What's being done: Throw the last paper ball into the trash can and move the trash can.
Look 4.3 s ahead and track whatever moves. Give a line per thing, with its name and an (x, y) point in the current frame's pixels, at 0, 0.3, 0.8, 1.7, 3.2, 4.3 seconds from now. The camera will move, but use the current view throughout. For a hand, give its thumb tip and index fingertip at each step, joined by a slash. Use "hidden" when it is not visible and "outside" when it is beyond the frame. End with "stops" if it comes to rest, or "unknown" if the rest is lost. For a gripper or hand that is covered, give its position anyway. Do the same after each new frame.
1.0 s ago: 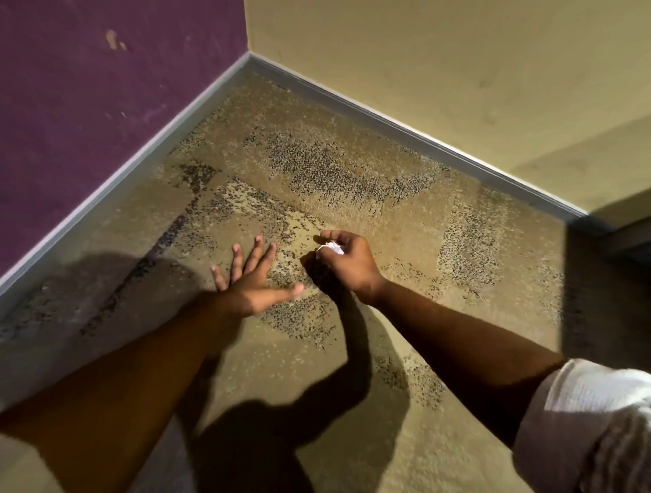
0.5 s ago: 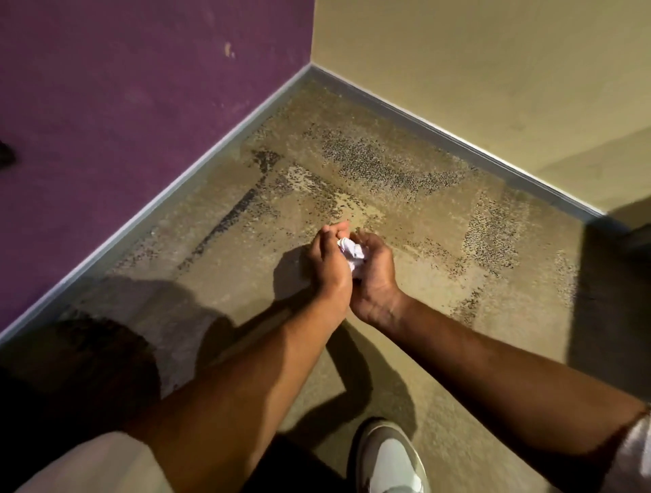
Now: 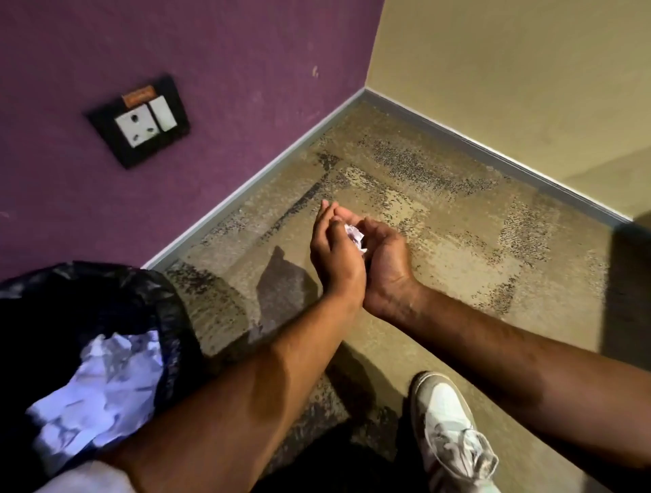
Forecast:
crumpled white paper ball: (354, 238) (245, 238) outside hidden hidden hidden
trash can with black liner: (90, 366) (90, 366) (90, 366) (96, 398) (458, 6) outside
left hand: (334, 223)/(335, 203) (217, 214)/(220, 191) outside/(1, 339) outside outside outside
right hand: (365, 229)/(333, 216) (247, 224)/(207, 215) outside (149, 344)/(176, 311) (566, 31)/(554, 92) outside

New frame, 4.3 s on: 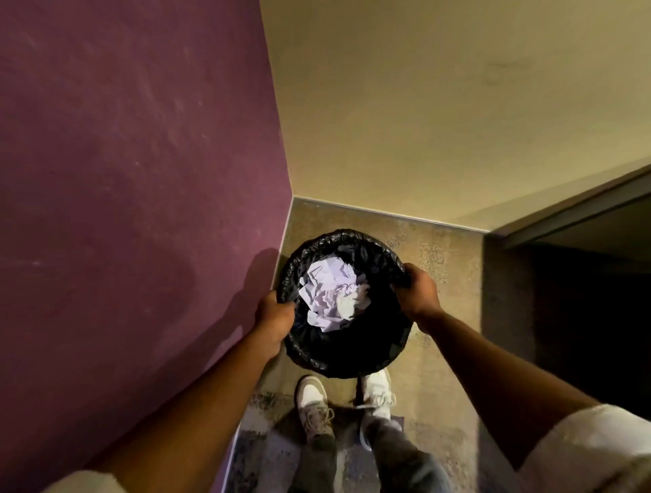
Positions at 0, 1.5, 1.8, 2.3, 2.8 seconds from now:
trash can with black liner: (344, 303) (323, 219) (318, 215) (317, 215) (319, 206)
left hand: (293, 301)/(295, 295) (296, 238)/(292, 235) (293, 235)/(287, 230) (291, 235)/(285, 228) (317, 229)/(306, 221)
right hand: (397, 284)/(392, 278) (354, 229)/(351, 219) (346, 226)/(344, 217) (344, 222)/(345, 219) (345, 215)/(344, 212)

